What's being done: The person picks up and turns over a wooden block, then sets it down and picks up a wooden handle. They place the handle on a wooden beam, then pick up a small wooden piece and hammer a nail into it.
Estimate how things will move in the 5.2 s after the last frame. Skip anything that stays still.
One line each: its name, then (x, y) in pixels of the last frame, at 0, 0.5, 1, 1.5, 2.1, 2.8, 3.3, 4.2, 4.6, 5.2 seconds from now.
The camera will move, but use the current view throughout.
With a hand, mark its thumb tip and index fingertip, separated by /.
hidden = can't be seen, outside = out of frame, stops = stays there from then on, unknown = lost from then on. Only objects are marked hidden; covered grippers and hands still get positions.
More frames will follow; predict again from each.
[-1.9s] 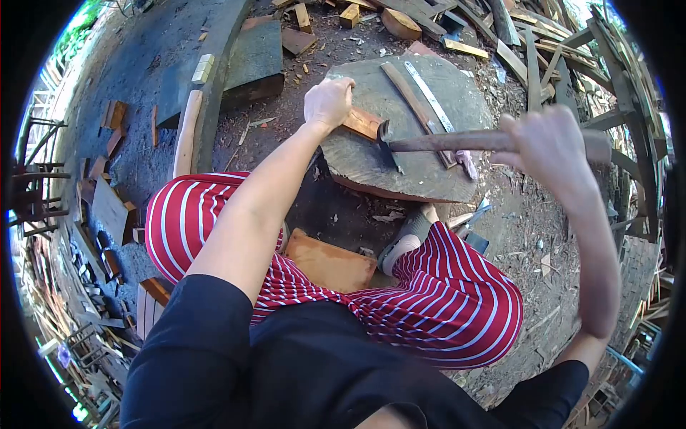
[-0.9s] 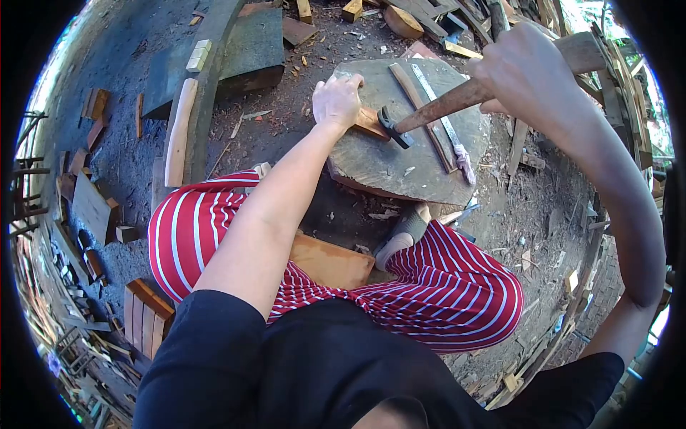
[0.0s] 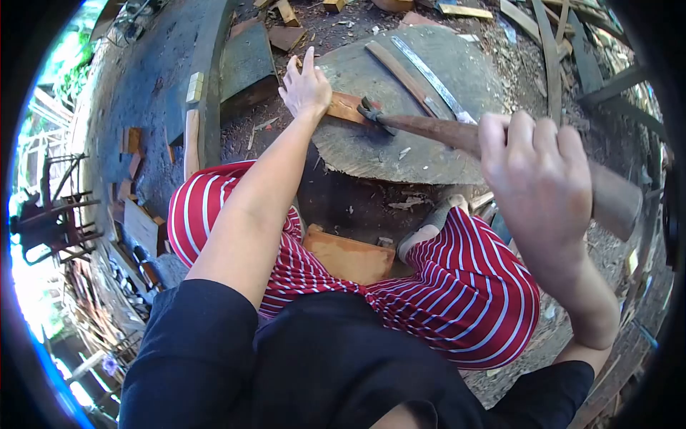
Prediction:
claw hammer with wooden handle: (450, 132) (458, 141) (451, 144) (447, 169) (450, 162) (453, 163) (452, 165) (454, 159) (438, 176) (451, 165)
orange-brown wooden block: (338, 105) (333, 107) (338, 106) (339, 109) (346, 107) (346, 77) stops
bent metal nail: hidden hidden hidden hidden hidden hidden (400, 115) (370, 133) (374, 129) (380, 124)
left hand: (319, 68)/(310, 48) (309, 67)/(305, 60) (311, 71)/(307, 63) (324, 65)/(309, 59) (324, 63)/(318, 54) (394, 104)/(417, 87) (393, 110)/(400, 104) (370, 123)/(373, 114) (396, 161)/(405, 129) (380, 123)/(379, 115)
right hand: (514, 130)/(519, 139) (537, 153)/(535, 167) (541, 203)/(554, 180) (512, 232)/(523, 222) (493, 230)/(505, 225) (487, 229)/(497, 230) (496, 234)/(507, 224) (544, 208)/(547, 200) (452, 219)/(461, 204) (458, 201)/(471, 199)

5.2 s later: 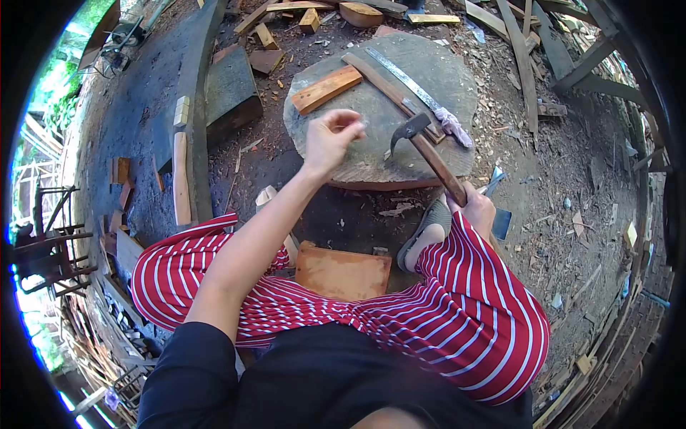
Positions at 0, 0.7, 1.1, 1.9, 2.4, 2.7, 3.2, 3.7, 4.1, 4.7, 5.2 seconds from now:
claw hammer with wooden handle: (435, 162) (434, 165) (432, 170) (434, 171) (429, 147) (378, 148) (347, 159) stops
bent metal nail: (362, 128) (357, 131) hidden hidden (311, 134) (309, 128) (309, 130) (301, 133) (303, 135) (306, 131) (305, 130)
left hand: (362, 127)/(360, 119) (349, 132)/(343, 128) (326, 134)/(329, 121) (322, 136)/(324, 128) (307, 139)/(304, 134) (307, 135)/(301, 132) (307, 136)/(302, 132) (297, 139)/(294, 135) stops
right hand: (447, 195)/(460, 193) (445, 200)/(457, 197) (443, 208)/(455, 201) (446, 203)/(457, 198) (456, 186)/(464, 163) (384, 179)/(392, 156) (340, 172)/(354, 175) (338, 178)/(355, 177) (338, 181)/(349, 171) (343, 179)/(354, 163) (345, 181)/(354, 167)

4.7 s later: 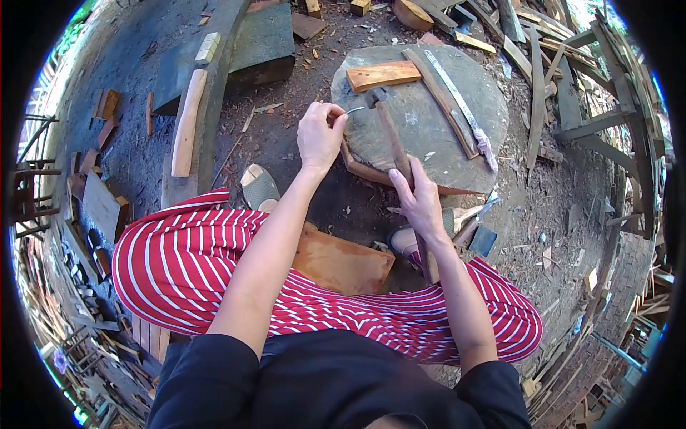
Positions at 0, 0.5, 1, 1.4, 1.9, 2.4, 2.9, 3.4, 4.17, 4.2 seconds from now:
claw hammer with wooden handle: (399, 152) (393, 151) (385, 147) (390, 153) (388, 150) (389, 147) (391, 157) (405, 154) (391, 157) (391, 157)
right hand: (393, 170)/(401, 156) (391, 171)/(397, 160) (385, 164)/(396, 156) (389, 171)/(399, 167) (386, 168)/(397, 161) (387, 166)/(400, 164) (391, 176)/(402, 175) (400, 171)/(409, 166) (389, 174)/(397, 173) (389, 174)/(397, 172)

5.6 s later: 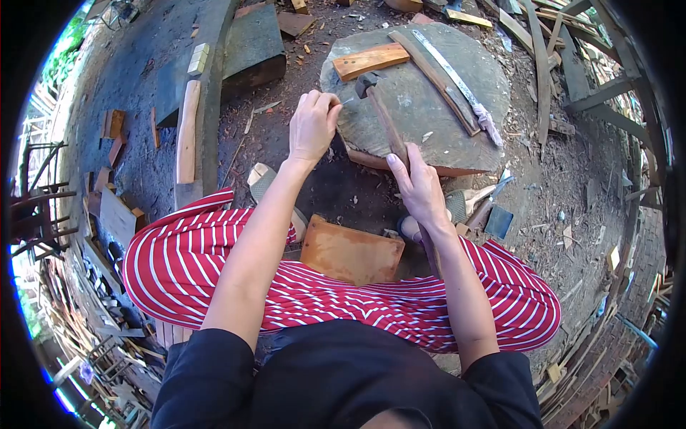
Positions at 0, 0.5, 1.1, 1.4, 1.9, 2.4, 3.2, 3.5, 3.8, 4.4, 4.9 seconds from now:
claw hammer with wooden handle: (396, 140) (396, 140) (394, 131) (389, 136) (388, 141) (397, 141) (391, 138) (390, 138) (390, 139) (385, 141) (414, 129)
bent metal nail: (346, 101) (351, 101) (353, 103) (352, 102) (349, 103) (353, 100) (344, 101) (345, 101) (338, 106) (336, 104) (358, 59)
left hand: (338, 107)/(333, 104) (344, 105)/(339, 103) (343, 106)/(341, 104) (344, 107)/(341, 105) (345, 105)/(341, 103) (345, 105)/(341, 103) (334, 105)/(331, 103) (338, 105)/(332, 102) (329, 109)/(331, 109) (326, 108)/(326, 103) (349, 58)/(346, 58)
right hand: (392, 157)/(400, 152) (393, 158)/(403, 151) (390, 150)/(401, 145) (388, 160)/(400, 155) (387, 158)/(401, 157) (394, 162)/(405, 159) (388, 154)/(398, 152) (388, 154)/(398, 152) (387, 155)/(398, 153) (382, 160)/(395, 160) (410, 147)/(417, 142)

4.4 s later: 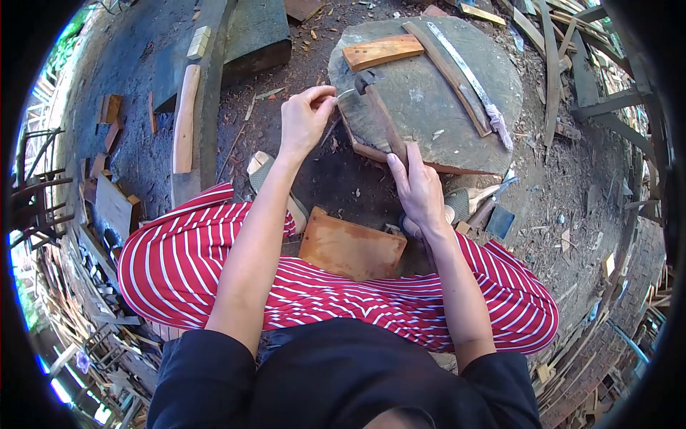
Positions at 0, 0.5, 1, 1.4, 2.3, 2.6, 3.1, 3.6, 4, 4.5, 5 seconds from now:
claw hammer with wooden handle: (394, 137) (426, 127) (419, 97) (418, 70) (425, 81) (442, 82) (458, 112) (438, 134) (437, 137) (432, 136) (429, 131)
orange-brown wooden block: (383, 50) (385, 49) (379, 50) (377, 49) (379, 48) (386, 47) (381, 83) stops
bent metal nail: (344, 94) (370, 48) (371, 50) (370, 49) (372, 50) (393, 46) (387, 76) (402, 85) (402, 81) stops
left hand: (333, 98)/(333, 93) (361, 47)/(357, 47) (361, 51)/(359, 48) (359, 51)/(357, 47) (368, 50)/(363, 48) (383, 42)/(378, 37) (377, 76)/(375, 71) (393, 86)/(391, 79) stops
right hand: (391, 157)/(403, 157) (420, 146)/(427, 140) (413, 114)/(423, 113) (415, 86)/(426, 90) (424, 95)/(435, 101) (440, 97)/(448, 103) (454, 126)/(457, 129) (433, 152)/(439, 154) (432, 153)/(438, 155) (427, 152)/(434, 154) (424, 151)/(434, 150)

